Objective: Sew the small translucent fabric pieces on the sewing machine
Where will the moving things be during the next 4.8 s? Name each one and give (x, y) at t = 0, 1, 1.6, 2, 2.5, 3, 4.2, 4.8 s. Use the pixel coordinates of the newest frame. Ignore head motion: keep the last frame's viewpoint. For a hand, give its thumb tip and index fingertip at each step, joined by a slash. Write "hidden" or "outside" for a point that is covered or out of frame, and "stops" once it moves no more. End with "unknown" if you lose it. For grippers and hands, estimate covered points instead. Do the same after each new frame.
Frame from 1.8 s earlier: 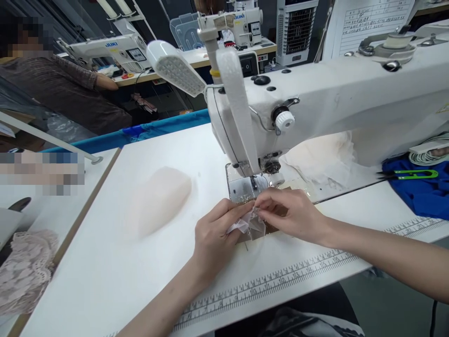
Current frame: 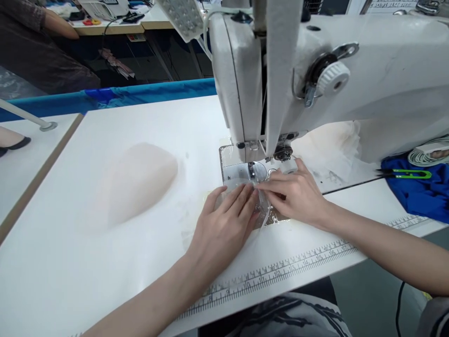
translucent pale pink fabric piece: (257, 204) (256, 198) (255, 199) (254, 204) (252, 184) (255, 199) (251, 187) (252, 187)
left hand: (257, 211)/(262, 193) (253, 199)/(260, 184) (254, 198)/(257, 181) (252, 227)/(254, 211) (254, 184)/(252, 194) (256, 205)/(256, 200) (245, 197)/(259, 182) (243, 201)/(255, 187)
right hand: (269, 187)/(257, 188) (271, 188)/(260, 184) (270, 186)/(261, 182) (267, 193)/(263, 199) (269, 176)/(262, 177) (270, 192)/(267, 199) (265, 184)/(259, 186) (263, 189)/(257, 185)

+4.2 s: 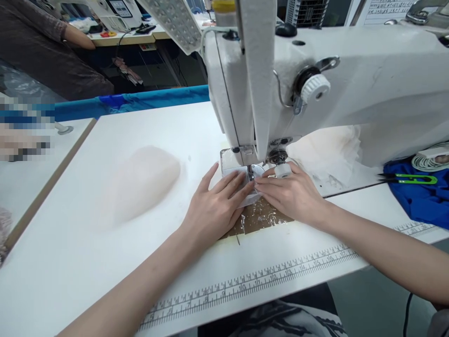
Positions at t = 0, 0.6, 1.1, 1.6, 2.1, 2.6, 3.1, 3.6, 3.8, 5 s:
translucent pale pink fabric piece: (250, 190) (251, 190) (251, 189) (249, 188) (251, 198) (251, 183) (253, 185) (252, 183) stops
left hand: (244, 200)/(258, 185) (242, 204)/(254, 190) (242, 200)/(251, 187) (243, 197)/(251, 184) (252, 208)/(243, 192) (231, 192)/(250, 182) (235, 200)/(256, 185) (239, 200)/(256, 185) (239, 200)/(256, 185) (239, 200)/(252, 187)
right hand: (264, 187)/(258, 190) (262, 193)/(256, 188) (261, 192)/(256, 185) (260, 192)/(255, 182) (278, 182)/(266, 186) (267, 198)/(249, 193) (264, 187)/(260, 181) (264, 186)/(258, 180) (264, 186)/(258, 180) (266, 190)/(259, 194)

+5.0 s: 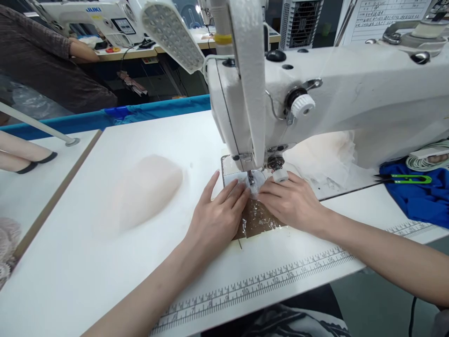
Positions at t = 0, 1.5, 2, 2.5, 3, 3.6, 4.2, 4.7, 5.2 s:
translucent pale pink fabric piece: (253, 184) (250, 183) (249, 183) (256, 220) (248, 224) (250, 223) (261, 232) (217, 275) (134, 189)
left hand: (240, 204)/(252, 191) (242, 196)/(249, 181) (241, 193)/(247, 178) (245, 211)/(247, 219) (237, 199)/(236, 219) (273, 258)/(280, 253) (236, 204)/(241, 201) (187, 271)/(187, 274) (102, 161)/(123, 160)
right hand: (265, 194)/(260, 198) (260, 196)/(256, 188) (263, 191)/(259, 186) (268, 220)/(256, 205) (263, 205)/(260, 209) (266, 192)/(252, 200) (264, 215)/(249, 209) (240, 251)/(224, 256) (157, 183)/(147, 160)

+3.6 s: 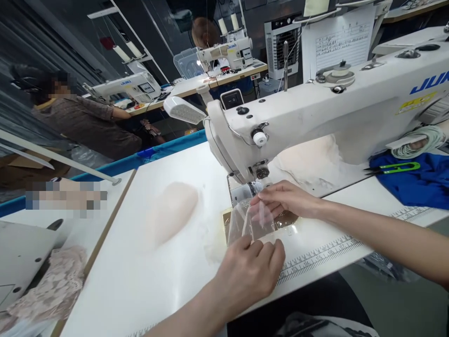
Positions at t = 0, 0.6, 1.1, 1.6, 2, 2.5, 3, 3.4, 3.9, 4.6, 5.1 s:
translucent pale pink fabric piece: (250, 223) (259, 229) (228, 265) (164, 211) (175, 209) (162, 211) hidden hidden hidden hidden hidden
translucent pale pink fabric piece: hidden hidden hidden hidden hidden hidden (302, 162) (283, 204) (272, 221) (261, 217) (261, 218)
left hand: (271, 250)/(278, 247) (237, 209)/(242, 207) (206, 263)/(207, 268) (142, 192)/(155, 190) (159, 197)/(163, 190) (185, 217)/(194, 201) (283, 228)/(290, 218) (274, 228)/(274, 207) (269, 219)/(272, 217) (253, 208)/(254, 210) (251, 209)/(253, 210)
right hand: (258, 196)/(250, 205) (259, 215)/(248, 213) (243, 244)/(232, 250) (180, 203)/(172, 186) (192, 206)/(181, 194) (258, 221)/(245, 228) (309, 156)/(304, 147) (296, 200)/(283, 202) (268, 197)/(268, 197) (265, 229)/(259, 212) (271, 206)/(264, 211)

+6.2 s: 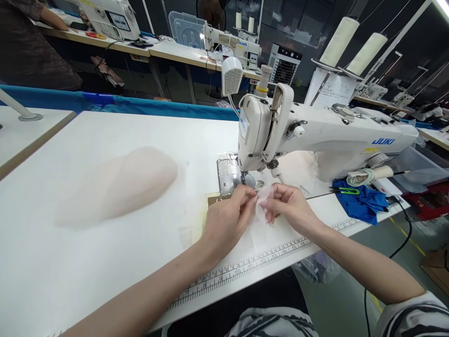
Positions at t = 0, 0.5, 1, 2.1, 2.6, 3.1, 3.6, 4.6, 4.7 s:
translucent pale pink fabric piece: (262, 202) (264, 213) (264, 219) (253, 209) stops
left hand: (254, 200)/(254, 198) (251, 208)/(259, 201) (254, 217)/(259, 225) (248, 197)/(251, 200) (249, 197)/(248, 200) (250, 199)/(248, 203) (252, 200)/(250, 201) stops
right hand: (261, 202)/(263, 203) (264, 210)/(285, 217) (268, 204)/(271, 219) (256, 199)/(255, 199) (256, 199)/(251, 194) (257, 201)/(255, 198) stops

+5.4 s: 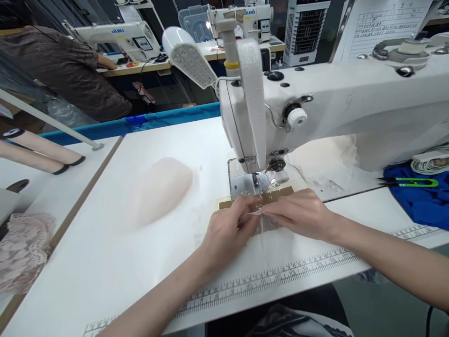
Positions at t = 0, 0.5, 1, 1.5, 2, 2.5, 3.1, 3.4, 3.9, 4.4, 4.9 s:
translucent pale pink fabric piece: (260, 223) (261, 223) (262, 224) (262, 227) (262, 227) (263, 228) (259, 220) (262, 216) (265, 212) (264, 208) (264, 206)
left hand: (256, 212)/(260, 205) (260, 216)/(259, 213) (262, 218)/(263, 215) (259, 218)/(259, 222) (260, 220)/(264, 219) (261, 220)/(264, 220) (254, 215)/(253, 214) (253, 213)/(256, 204) (261, 221)/(266, 208) (260, 213)/(265, 198) (259, 206)/(261, 190)
right hand: (271, 210)/(265, 215) (275, 223)/(272, 224) (275, 224)/(273, 225) (275, 223)/(277, 226) (273, 218)/(271, 220) (272, 217)/(270, 219) (262, 209)/(261, 214) (262, 201)/(263, 207) (278, 187)/(274, 185) (273, 199)/(264, 190) (272, 194)/(265, 185)

